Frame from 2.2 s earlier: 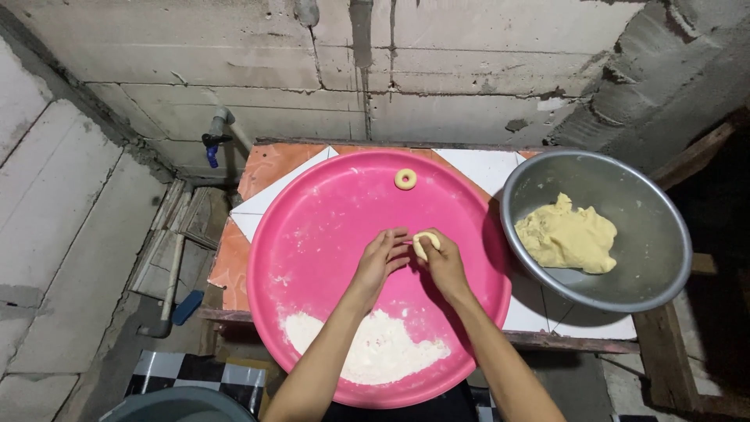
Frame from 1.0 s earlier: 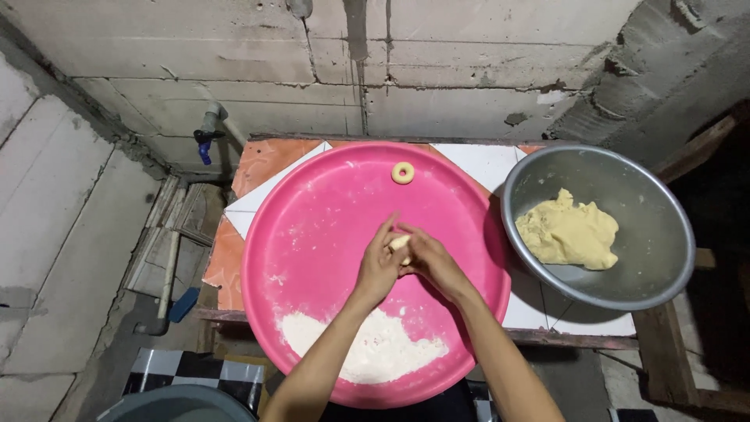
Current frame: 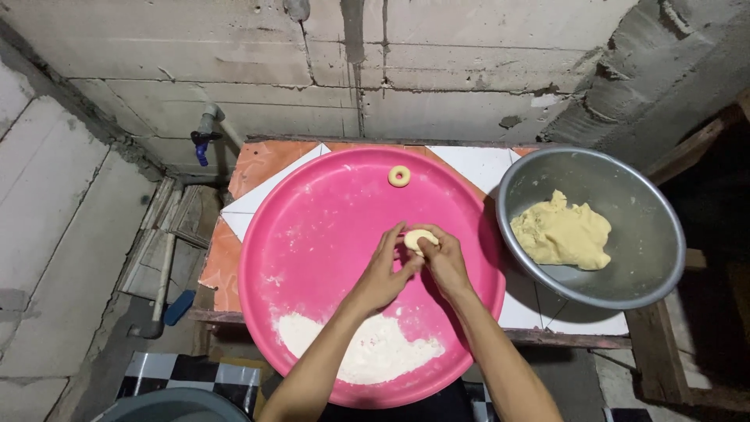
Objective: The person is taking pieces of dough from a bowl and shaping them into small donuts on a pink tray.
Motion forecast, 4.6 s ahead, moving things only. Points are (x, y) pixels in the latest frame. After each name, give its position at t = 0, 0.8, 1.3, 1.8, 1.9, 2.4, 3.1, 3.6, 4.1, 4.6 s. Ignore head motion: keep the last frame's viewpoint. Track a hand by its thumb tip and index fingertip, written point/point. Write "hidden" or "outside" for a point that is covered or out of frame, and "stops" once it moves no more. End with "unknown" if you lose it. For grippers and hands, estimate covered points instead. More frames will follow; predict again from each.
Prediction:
small piece of yellow dough: (420, 240) (383, 240) (377, 241) (394, 246) (394, 247) (362, 239) (381, 237) (417, 243) stops
left hand: (419, 267)/(405, 229) (367, 225)/(386, 230) (391, 236)/(391, 229) (401, 240)/(408, 236) (403, 241)/(409, 237) (373, 228)/(377, 222) (389, 238)/(392, 239) (385, 240)/(387, 224) (384, 240)/(389, 229) (388, 239)/(394, 229)
right hand: (417, 241)/(411, 225) (413, 233)/(399, 224) (396, 259)/(398, 223) (403, 246)/(400, 242) (409, 244)/(405, 244) (560, 233)/(577, 215) (419, 243)/(412, 226) (417, 239)/(406, 238) (401, 246)/(407, 216) (404, 242)/(411, 219)

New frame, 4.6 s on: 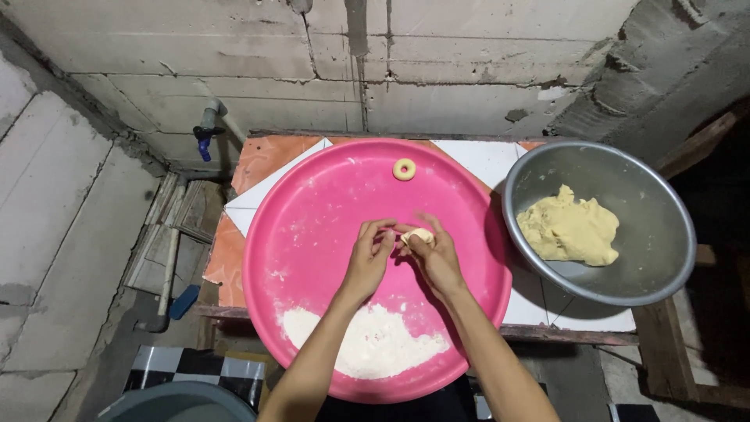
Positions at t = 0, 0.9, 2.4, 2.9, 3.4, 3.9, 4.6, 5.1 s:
small piece of yellow dough: (417, 237) (394, 243) (417, 241) (402, 240) (387, 233) (380, 239) (414, 229) (410, 230)
left hand: (394, 233)/(399, 223) (397, 232)/(415, 234) (401, 249)/(400, 217) (402, 240)/(413, 228) (390, 232)/(400, 227) (380, 230)/(392, 225) (384, 230)/(389, 218) (391, 234)/(387, 216)
right hand: (410, 236)/(416, 212) (427, 230)/(407, 217) (427, 229)/(412, 229) (407, 247)/(412, 208) (417, 234)/(406, 219) (415, 237)/(406, 221) (409, 234)/(396, 235) (403, 233)/(404, 207)

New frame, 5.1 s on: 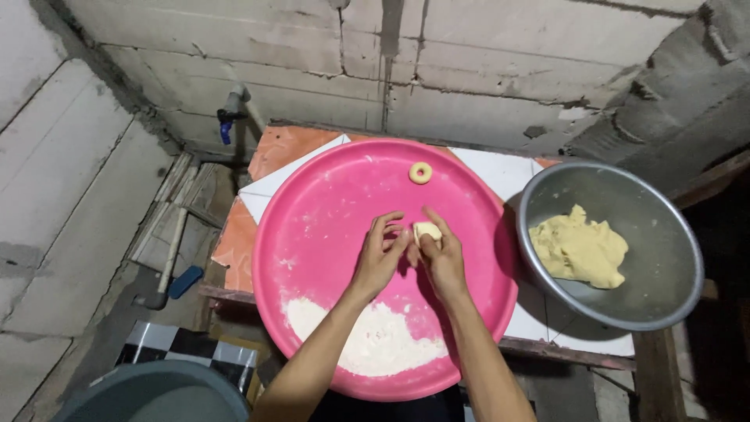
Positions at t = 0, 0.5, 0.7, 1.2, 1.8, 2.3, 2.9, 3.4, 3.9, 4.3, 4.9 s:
small piece of yellow dough: (427, 233) (411, 236) (392, 230) (392, 234) (380, 240) (438, 240) (422, 247) (393, 240) (397, 243) (384, 237) (443, 230)
left hand: (409, 235)/(406, 217) (415, 238)/(422, 227) (392, 223)/(404, 223) (376, 216)/(400, 229) (367, 215)/(381, 252) (390, 224)/(404, 215) (428, 262)/(432, 236) (384, 223)/(400, 231) (401, 230)/(411, 220) (372, 214)/(391, 229) (394, 224)/(412, 215)
right hand: (419, 235)/(423, 209) (419, 266)/(430, 204) (434, 254)/(438, 207) (430, 251)/(421, 221) (419, 242)/(412, 224) (431, 239)/(424, 243) (434, 242)/(438, 216) (435, 231)/(421, 220) (436, 231)/(420, 224) (415, 236)/(403, 223) (435, 226)/(426, 233)

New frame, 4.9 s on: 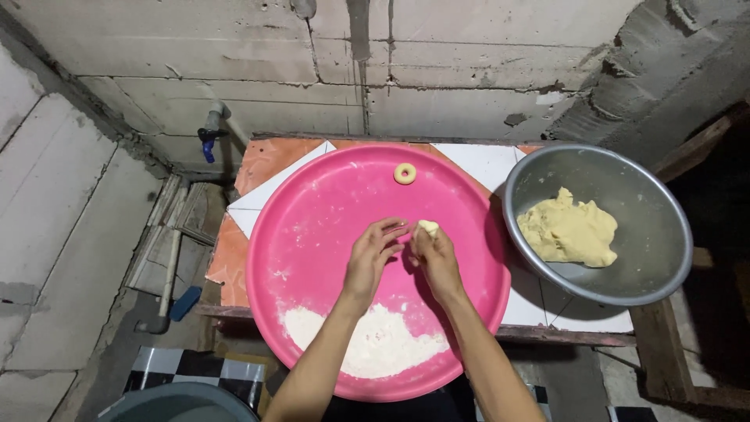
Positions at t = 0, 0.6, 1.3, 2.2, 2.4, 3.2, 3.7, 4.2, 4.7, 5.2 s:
small piece of yellow dough: (428, 230) (426, 239) (391, 237) (400, 236) (421, 237) (405, 249) (385, 253) (372, 240) (380, 250) (381, 240)
left hand: (378, 228)/(397, 218) (426, 265)/(424, 235) (406, 242)/(402, 221) (374, 231)/(398, 215) (383, 235)/(409, 214) (414, 251)/(419, 239) (386, 240)/(398, 245) (375, 234)/(382, 228) (389, 243)/(395, 224) (341, 225)/(381, 224)
right hand: (419, 227)/(411, 235) (420, 238)/(417, 215) (399, 278)/(408, 208) (411, 243)/(417, 218) (411, 242)/(412, 220) (398, 257)/(423, 211) (392, 275)/(399, 224) (407, 258)/(404, 232) (422, 237)/(413, 227) (394, 257)/(401, 226)

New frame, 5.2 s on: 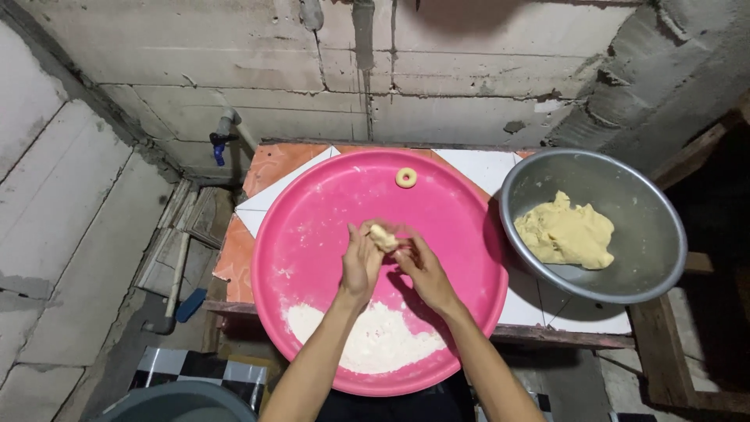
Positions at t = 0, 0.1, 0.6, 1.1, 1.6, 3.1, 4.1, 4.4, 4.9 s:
small piece of yellow dough: (383, 238) (401, 244) (428, 249) (429, 243) (409, 246) (424, 241) (422, 251) (428, 245) (409, 252)
left hand: (344, 222)/(383, 223) (371, 229)/(411, 213) (392, 233)/(404, 231) (429, 269)/(426, 231) (430, 264)/(428, 245) (407, 243)/(428, 225) (395, 237)/(405, 231) (392, 235)/(404, 231) (408, 249)/(420, 236)
right hand: (396, 255)/(402, 225) (398, 253)/(417, 218) (421, 243)/(413, 247) (429, 237)/(419, 240) (429, 233)/(416, 211) (423, 240)/(414, 228) (424, 246)/(415, 246) (442, 234)/(432, 240) (407, 266)/(420, 221)

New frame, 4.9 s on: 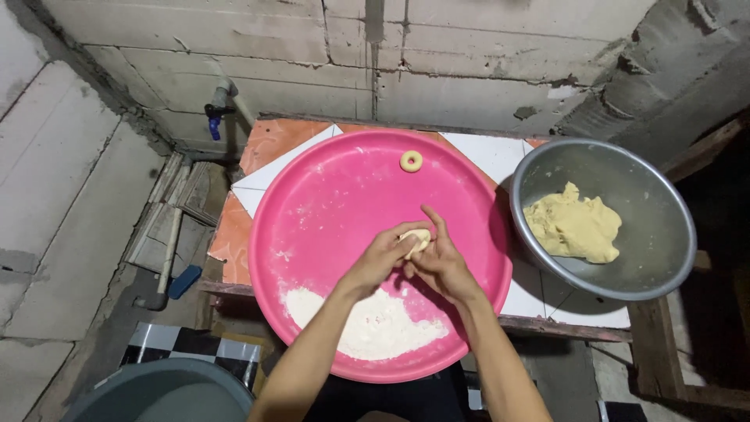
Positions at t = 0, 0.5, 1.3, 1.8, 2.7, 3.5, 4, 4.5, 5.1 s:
small piece of yellow dough: (415, 240) (382, 224) (403, 222) (438, 236) (435, 234) (426, 235) (391, 227) (402, 230) (395, 231)
left hand: (414, 237)/(427, 225) (362, 197)/(393, 217) (388, 218)/(413, 218) (376, 215)/(413, 214) (403, 223)/(416, 234) (423, 233)/(430, 222) (389, 218)/(405, 219) (395, 215)/(418, 232) (406, 230)/(407, 209)
right hand: (413, 255)/(428, 209) (421, 234)/(413, 216) (419, 233)/(413, 214) (436, 229)/(428, 222) (430, 234)/(441, 214) (425, 240)/(418, 228) (420, 249)/(424, 210) (419, 241)/(418, 219) (429, 232)/(422, 220)

